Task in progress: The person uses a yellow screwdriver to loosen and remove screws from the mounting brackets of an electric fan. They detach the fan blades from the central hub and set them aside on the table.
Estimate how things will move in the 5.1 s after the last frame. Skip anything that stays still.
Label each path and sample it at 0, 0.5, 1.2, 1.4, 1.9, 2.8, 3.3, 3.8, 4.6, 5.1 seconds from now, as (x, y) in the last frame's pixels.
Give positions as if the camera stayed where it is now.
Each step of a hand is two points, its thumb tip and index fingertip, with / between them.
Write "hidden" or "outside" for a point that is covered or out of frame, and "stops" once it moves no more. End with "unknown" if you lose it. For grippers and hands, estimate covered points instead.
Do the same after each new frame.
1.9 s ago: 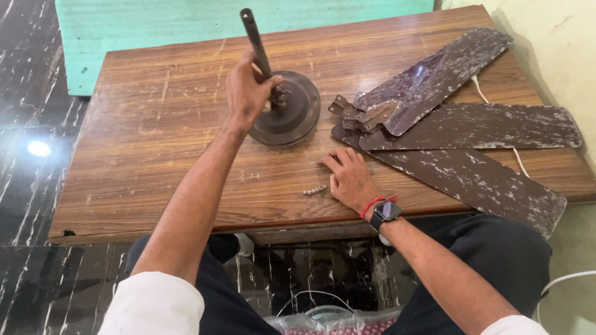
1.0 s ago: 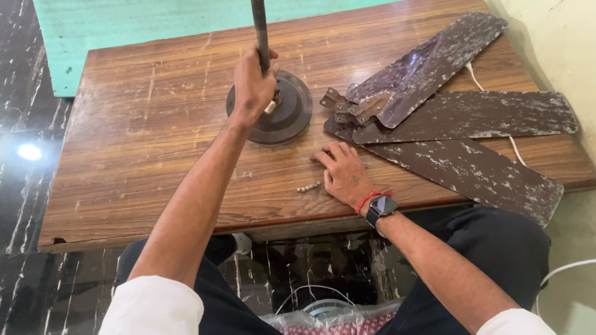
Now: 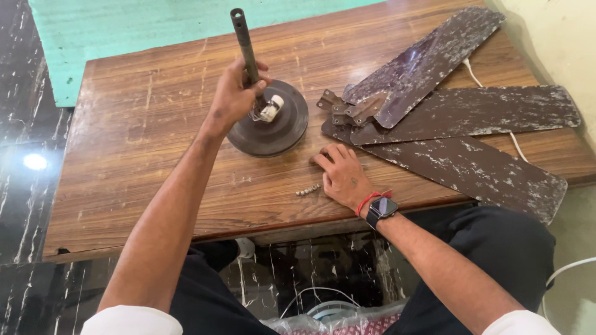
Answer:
left hand: (267, 80)/(265, 70) (265, 79)/(253, 70) (249, 83)/(241, 67) (254, 86)/(242, 74) (250, 84)/(246, 70) (263, 84)/(250, 80) (266, 89)/(257, 75) (256, 92)/(253, 76) (257, 87)/(248, 75) (261, 88)/(257, 68)

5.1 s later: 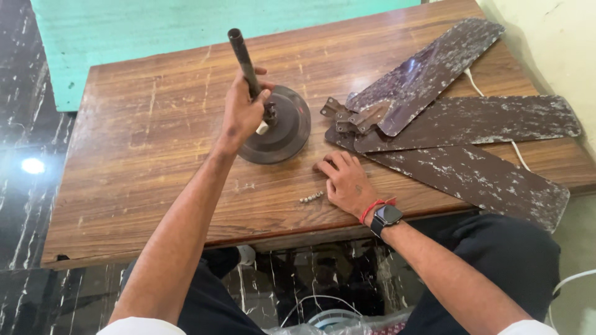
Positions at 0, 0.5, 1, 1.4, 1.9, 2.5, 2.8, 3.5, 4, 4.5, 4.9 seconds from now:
fan motor hub with downrod: (270, 120) (270, 119) (268, 122) (269, 126) (263, 130) (258, 138) (256, 140) (256, 140) (258, 143) (253, 139) (255, 138)
worn brown fan blade: (434, 74) (434, 74) (434, 74) (434, 74) (434, 74) (434, 74) (434, 74) (434, 74) (434, 74) (409, 80) (410, 78)
left hand: (266, 92)/(262, 73) (270, 99)/(253, 88) (267, 89)/(261, 79) (281, 89)/(261, 94) (283, 99)/(271, 112) (275, 109)/(269, 121) (271, 111)/(266, 116) (277, 130)/(255, 126) (286, 139)/(260, 121) stops
right hand: (332, 180)/(318, 166) (333, 180)/(318, 166) (333, 181)/(319, 167) (332, 181)/(319, 167) (334, 182)/(319, 168) (335, 183)/(320, 168) (335, 182)/(319, 169) (335, 183)/(319, 168) (335, 181)/(317, 160) (366, 131)/(349, 118) (366, 144)/(353, 123)

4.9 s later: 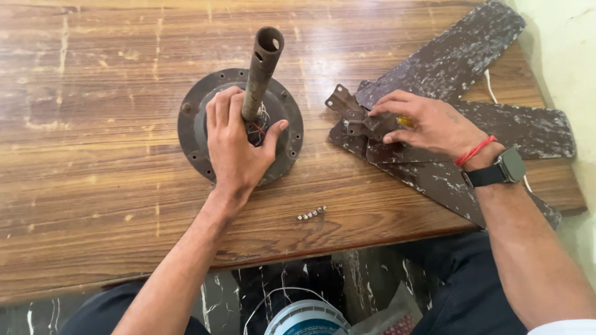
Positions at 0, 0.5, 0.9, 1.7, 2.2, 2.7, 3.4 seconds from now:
worn brown fan blade: (447, 64) (443, 126) (432, 149) (435, 158) (438, 160) (437, 161) (437, 166)
yellow screwdriver: (404, 121) (364, 134) (329, 145) (332, 155) (327, 155) (328, 153) (330, 159)
left hand: (283, 124)/(252, 100) (284, 128)/(255, 99) (283, 130)/(252, 96) (287, 133)/(242, 96) (286, 137)/(237, 97) (289, 140)/(240, 99) (292, 142)/(236, 98)
right hand: (384, 143)/(371, 113) (332, 150)/(338, 119) (306, 156)/(315, 125) (308, 158)/(312, 129) (308, 157)/(312, 131) (308, 159)/(310, 132) (306, 163)/(311, 135)

